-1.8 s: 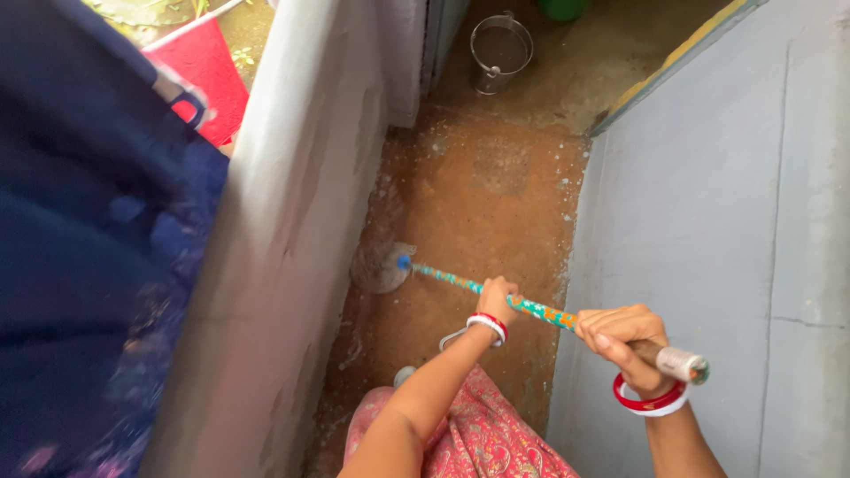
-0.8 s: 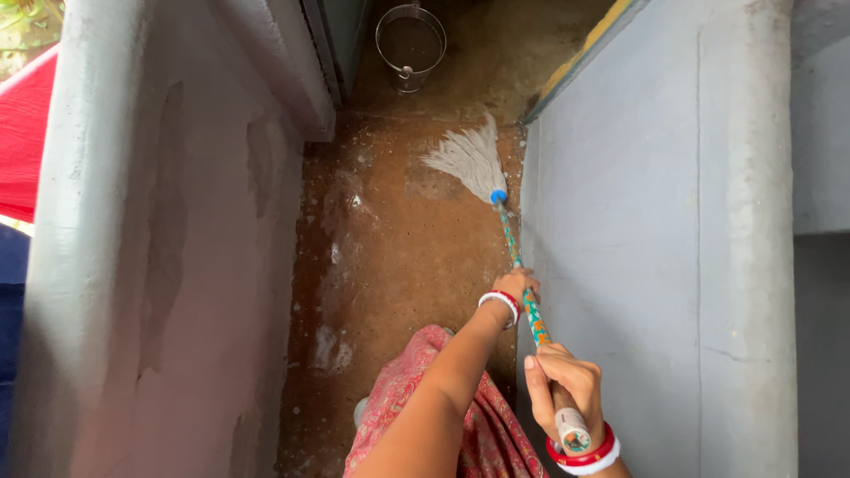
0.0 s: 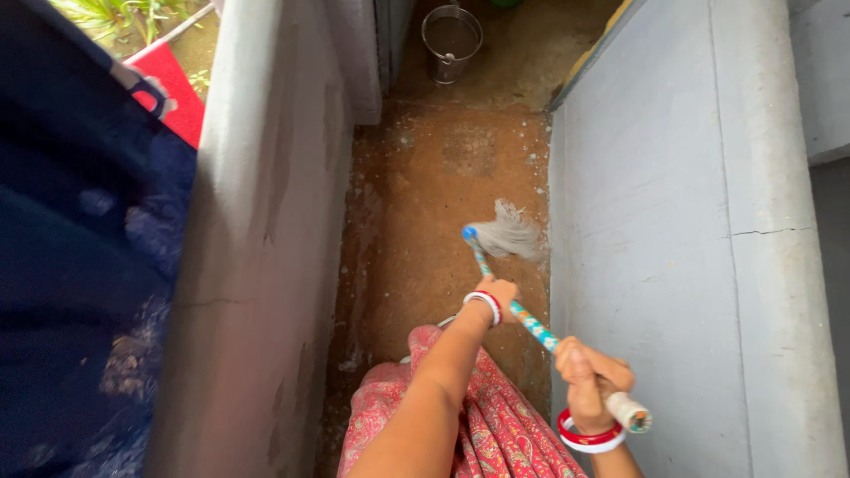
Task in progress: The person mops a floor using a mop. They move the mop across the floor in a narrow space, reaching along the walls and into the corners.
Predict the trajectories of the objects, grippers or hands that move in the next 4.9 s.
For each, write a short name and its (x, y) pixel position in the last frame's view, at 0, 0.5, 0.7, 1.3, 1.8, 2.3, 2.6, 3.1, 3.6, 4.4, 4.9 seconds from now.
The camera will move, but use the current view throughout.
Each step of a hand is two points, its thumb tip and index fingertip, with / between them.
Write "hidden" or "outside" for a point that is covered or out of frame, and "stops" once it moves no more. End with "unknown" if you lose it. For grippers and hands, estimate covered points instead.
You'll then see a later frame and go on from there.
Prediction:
string mop with teal floral handle: (517, 311) (435, 353) (441, 382) (526, 380) outside outside (542, 428) (442, 288) (443, 307) (466, 385) (473, 259)
left hand: (514, 315)/(512, 307) (439, 348)/(437, 348) (447, 375)/(444, 377) (522, 367)/(520, 365) (590, 466)/(588, 459) outside (525, 417)/(525, 402) (434, 285)/(438, 284) (451, 301)/(447, 302) (459, 362)/(458, 371) (482, 254)/(477, 259)
right hand: (578, 349)/(579, 379) (506, 397)/(526, 417) (517, 423)/(547, 433) (612, 460)/outside outside outside outside (483, 351)/(495, 367) (502, 340)/(526, 356) (531, 397)/(563, 397) (515, 303)/(543, 316)

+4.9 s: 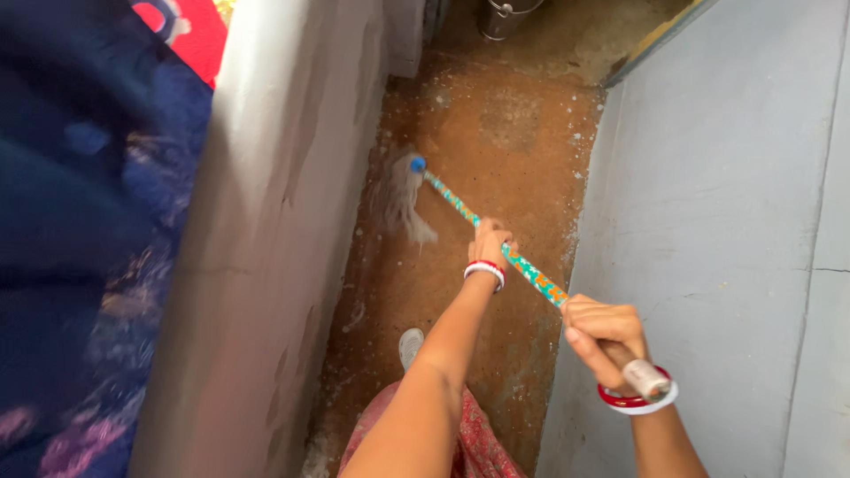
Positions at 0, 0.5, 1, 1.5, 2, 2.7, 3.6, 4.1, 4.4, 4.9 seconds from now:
string mop with teal floral handle: (513, 256) (560, 268) (570, 379) (486, 331) (450, 406) outside outside outside outside outside
left hand: (515, 245)/(509, 250) (573, 278)/(564, 276) (562, 388)/(564, 384) (474, 316)/(481, 314) (450, 371)/(446, 372) (486, 445)/(477, 447) outside outside outside outside
right hand: (571, 330)/(600, 349) (551, 322)/(568, 344) (561, 416)/(581, 446) (493, 450)/(506, 470) outside outside outside outside outside outside

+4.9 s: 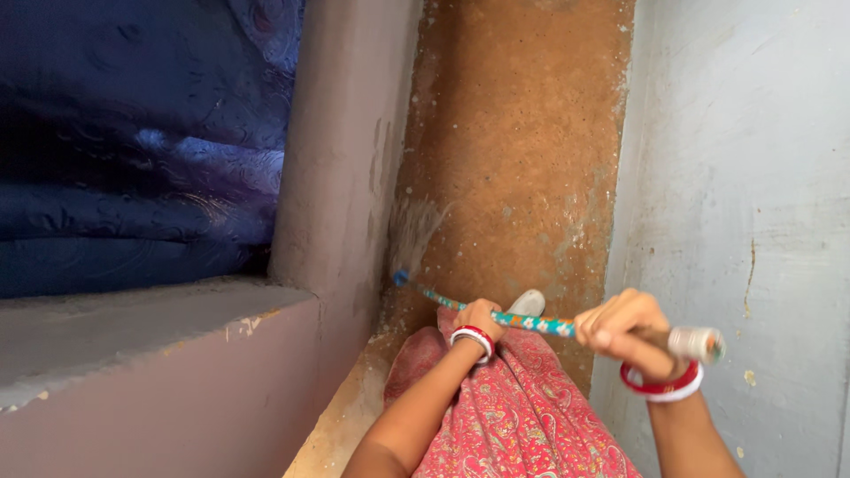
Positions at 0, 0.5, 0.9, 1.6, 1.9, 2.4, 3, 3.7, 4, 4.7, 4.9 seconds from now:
string mop with teal floral handle: (505, 319) (575, 309) (635, 358) (619, 348) (548, 287) (489, 298) (490, 400) outside (592, 438) outside outside
left hand: (501, 318)/(500, 317) (572, 302)/(561, 307) (631, 368)/(628, 359) (585, 355)/(585, 346) (528, 289)/(529, 285) (485, 292)/(478, 291) (487, 363)/(482, 366) (511, 430)/(508, 434) (573, 386)/(570, 388) outside outside
right hand: (608, 341)/(639, 351) (664, 371)/(705, 391) (664, 412)/(686, 443) (753, 443)/(733, 467) (592, 378)/(605, 399) (537, 390)/(573, 402) outside outside outside outside outside

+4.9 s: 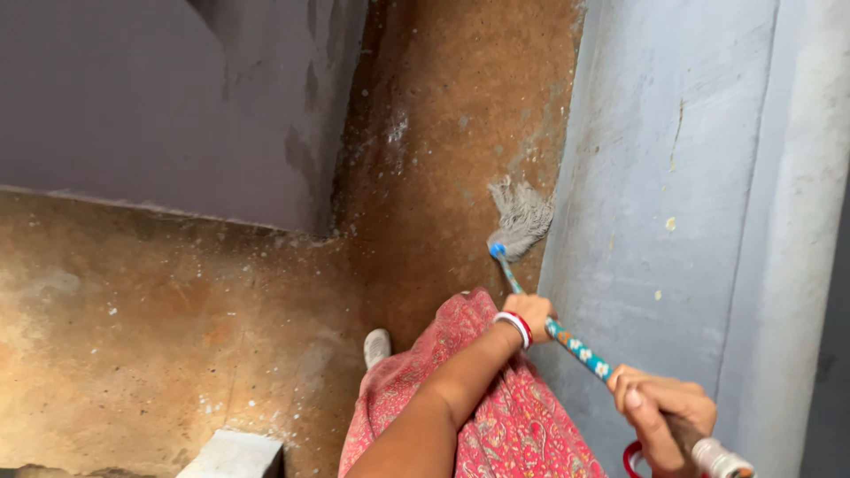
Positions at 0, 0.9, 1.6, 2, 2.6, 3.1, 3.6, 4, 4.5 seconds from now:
string mop with teal floral handle: (555, 329) (346, 383) (453, 409) (536, 458) outside (395, 462) (256, 425) (228, 467) outside
left hand: (556, 331)/(549, 326) (366, 361)/(363, 360) (465, 373)/(461, 373) (537, 428)/(539, 423) outside (416, 428)/(416, 423) (296, 389)/(295, 384) (274, 425)/(274, 422) (395, 417)/(394, 416)
right hand: (630, 393)/(647, 425) (391, 465)/(424, 464) outside outside outside outside outside outside outside

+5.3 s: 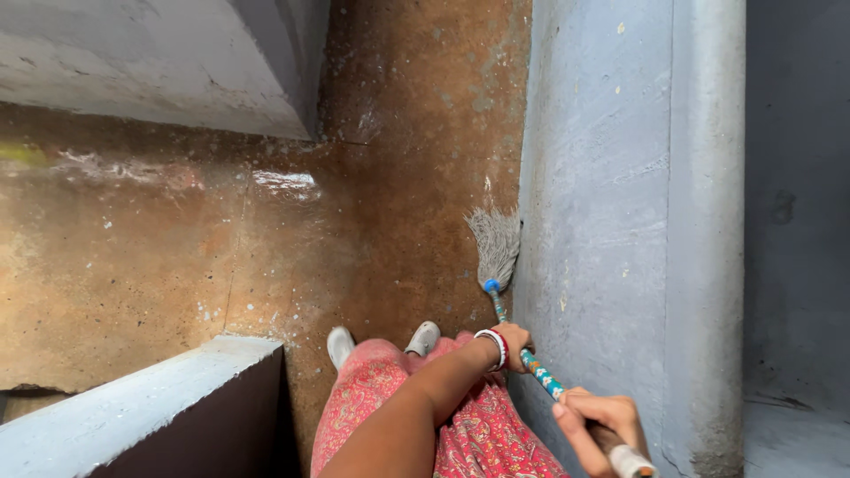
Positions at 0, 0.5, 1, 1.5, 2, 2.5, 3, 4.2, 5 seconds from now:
string mop with teal floral handle: (529, 358) (391, 324) (292, 351) (316, 362) (444, 432) outside outside outside outside
left hand: (528, 369)/(528, 356) (402, 319)/(399, 314) (313, 345)/(313, 339) (350, 353)/(349, 339) (462, 404)/(467, 398) outside outside outside outside
right hand: (561, 409)/(580, 426) (435, 400)/(449, 415) (335, 373)/(353, 393) (338, 391)/(361, 410) outside outside outside outside outside

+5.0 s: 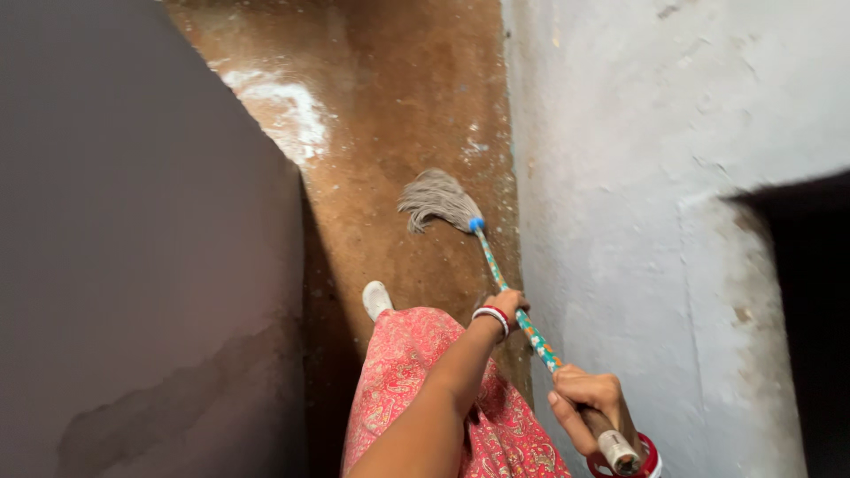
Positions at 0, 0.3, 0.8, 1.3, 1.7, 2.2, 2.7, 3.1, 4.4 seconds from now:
string mop with teal floral handle: (523, 320) (571, 398) (515, 367) (405, 330) (395, 386) (466, 359) (506, 436) (470, 366) outside
left hand: (523, 321)/(524, 316) (562, 398)/(569, 385) (498, 361)/(499, 354) (409, 322)/(411, 317) (410, 383)/(410, 377) (480, 352)/(479, 348) (509, 442)/(520, 429) (472, 367)/(471, 359) outside
right hand: (555, 395)/(578, 411) outside outside (467, 408)/(483, 421) (473, 396)/(504, 409) (510, 461)/outside outside (536, 477)/outside outside

